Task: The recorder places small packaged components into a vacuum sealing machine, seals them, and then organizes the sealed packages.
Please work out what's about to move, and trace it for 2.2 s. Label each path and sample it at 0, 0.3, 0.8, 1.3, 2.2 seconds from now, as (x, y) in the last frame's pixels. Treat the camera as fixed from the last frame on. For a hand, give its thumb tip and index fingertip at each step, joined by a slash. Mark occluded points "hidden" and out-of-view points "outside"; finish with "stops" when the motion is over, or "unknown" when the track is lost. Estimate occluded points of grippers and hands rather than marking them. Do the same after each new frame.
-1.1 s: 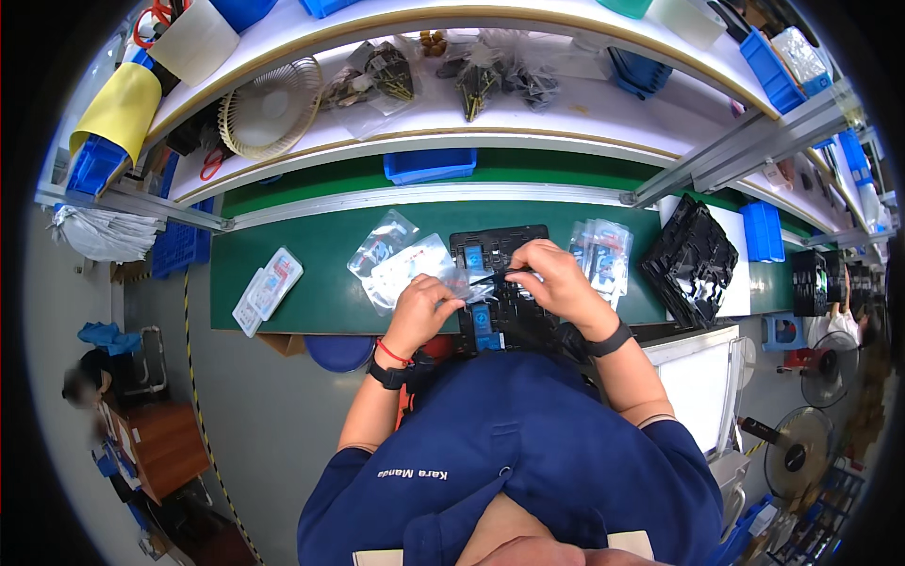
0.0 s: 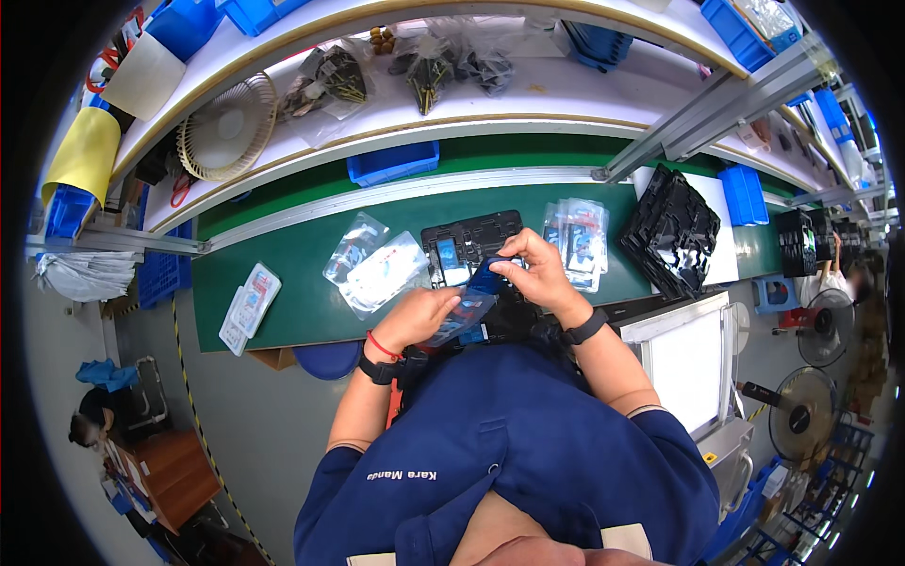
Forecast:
blue flat electronic component: (485, 279) (487, 272) (493, 274) (497, 270) (526, 229)
clear anti-static bag: (458, 316) (455, 318) (464, 318) (467, 326) (472, 286)
left hand: (457, 301)/(463, 298) (458, 299)/(466, 302) (465, 302)/(465, 304) (472, 307)/(484, 308) (466, 293)/(462, 291)
right hand: (497, 266)/(506, 255) (498, 255)/(509, 244) (507, 258)/(518, 249) (510, 254)/(523, 244) (557, 220)/(575, 216)

